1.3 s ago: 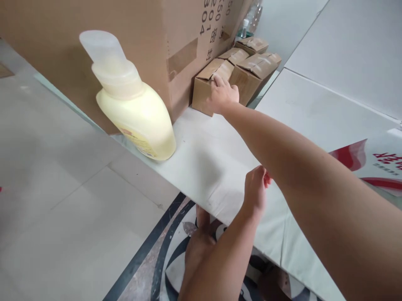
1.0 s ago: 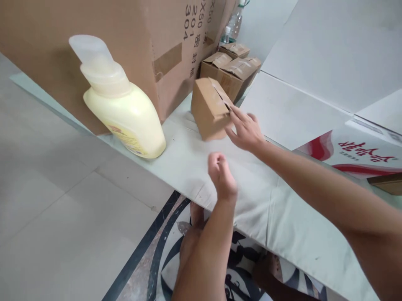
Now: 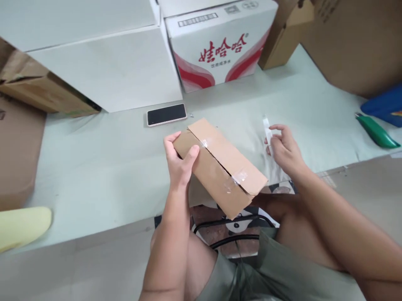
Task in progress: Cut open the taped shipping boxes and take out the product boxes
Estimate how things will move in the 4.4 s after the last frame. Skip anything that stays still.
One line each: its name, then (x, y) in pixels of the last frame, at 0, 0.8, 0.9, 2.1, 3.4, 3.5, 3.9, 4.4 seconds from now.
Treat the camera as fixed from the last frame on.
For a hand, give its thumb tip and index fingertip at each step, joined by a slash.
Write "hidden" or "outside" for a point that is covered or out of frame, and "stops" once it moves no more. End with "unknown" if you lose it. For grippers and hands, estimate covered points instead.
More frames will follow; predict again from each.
small brown cardboard shipping box: (220, 167) (214, 179) (209, 181) (220, 176) (243, 182) (245, 179) (254, 173) (274, 172)
white utility knife: (269, 137) (241, 201) (228, 199) (260, 179) (338, 234) (330, 236) (311, 240) (326, 163)
left hand: (196, 146)/(180, 135) (211, 148)/(190, 136) (212, 148)/(190, 136) (209, 153)/(192, 134) (205, 151)/(191, 133) (203, 151)/(191, 133) stops
right hand: (270, 140)/(267, 131) (244, 174)/(230, 149) (239, 175)/(225, 151) (244, 174)/(235, 157) (315, 215)/(288, 194) unknown

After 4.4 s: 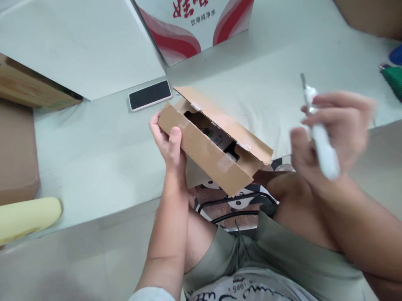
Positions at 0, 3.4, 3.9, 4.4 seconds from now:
small brown cardboard shipping box: (215, 142) (270, 142) (268, 132) (283, 88)
white utility knife: (319, 130) (270, 116) stops
right hand: (278, 132)/(282, 122) (247, 163)/(242, 130) (237, 167)/(254, 102) (254, 138)/(273, 87)

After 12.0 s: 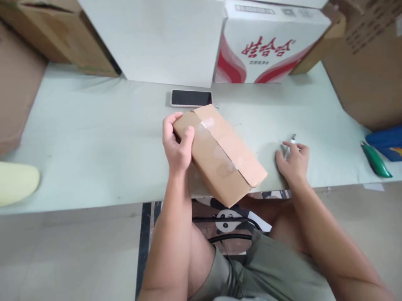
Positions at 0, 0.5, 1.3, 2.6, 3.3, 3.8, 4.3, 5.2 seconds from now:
small brown cardboard shipping box: (220, 155) (250, 166) (256, 165) (255, 167) (254, 162) (262, 167) (286, 156) (283, 147)
white utility knife: (290, 147) (299, 140) (305, 170) (353, 162) (288, 148) stops
white and teal lint remover box: hidden hidden hidden hidden (263, 166) (274, 168) (297, 165) (311, 159)
left hand: (191, 128)/(181, 117) (218, 140)/(209, 128) (236, 151)/(233, 142) (225, 149)/(213, 127) (226, 135)/(215, 131) (242, 201)/(219, 187) (292, 220)/(288, 205) (296, 187)/(291, 168)
right hand: (277, 152)/(282, 143) (301, 146)/(297, 139) (278, 170)/(279, 157) (348, 167)/(341, 149) (309, 194)/(309, 166) (330, 151)/(306, 159) (312, 172)/(311, 132) (331, 187)/(313, 147)

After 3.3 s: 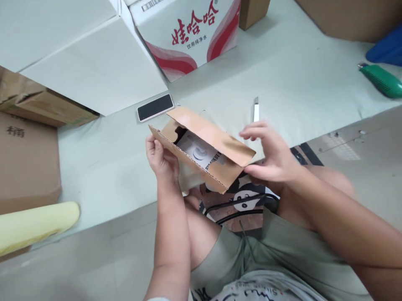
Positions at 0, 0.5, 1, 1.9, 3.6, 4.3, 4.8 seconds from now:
small brown cardboard shipping box: (201, 149) (216, 149) (230, 131) (213, 127) (215, 133) (219, 144) (214, 124)
white and teal lint remover box: (199, 152) (229, 152) (266, 152) (268, 147) (239, 148) (206, 80) (145, 186)
left hand: (157, 138)/(158, 136) (194, 187)/(182, 180) (258, 189)/(249, 176) (239, 159)/(227, 144) (225, 124)/(222, 121) (181, 71)/(168, 27) unknown
right hand: (242, 164)/(236, 137) (263, 111)/(255, 125) (246, 141)/(247, 97) (253, 152)/(237, 116) (244, 150)/(239, 124) (241, 141)/(236, 122) (298, 151)/(278, 117)

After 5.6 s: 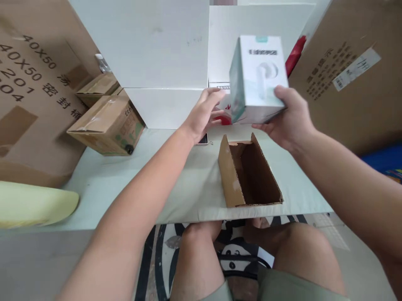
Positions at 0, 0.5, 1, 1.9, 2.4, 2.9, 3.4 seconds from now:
small brown cardboard shipping box: (249, 173) (249, 173) (249, 173) (290, 161) (298, 130) (283, 108) (282, 111)
white and teal lint remover box: (259, 79) (287, 130) (280, 115) (280, 115) (280, 115) hidden hidden
left hand: (221, 96)/(222, 97) (211, 177)/(207, 168) stops
right hand: (274, 91)/(260, 89) (291, 130)/(296, 130) (279, 132)/(281, 130) (324, 177)/(333, 183) (316, 140)/(319, 143) (290, 111)/(297, 96) (291, 195)/(290, 186)

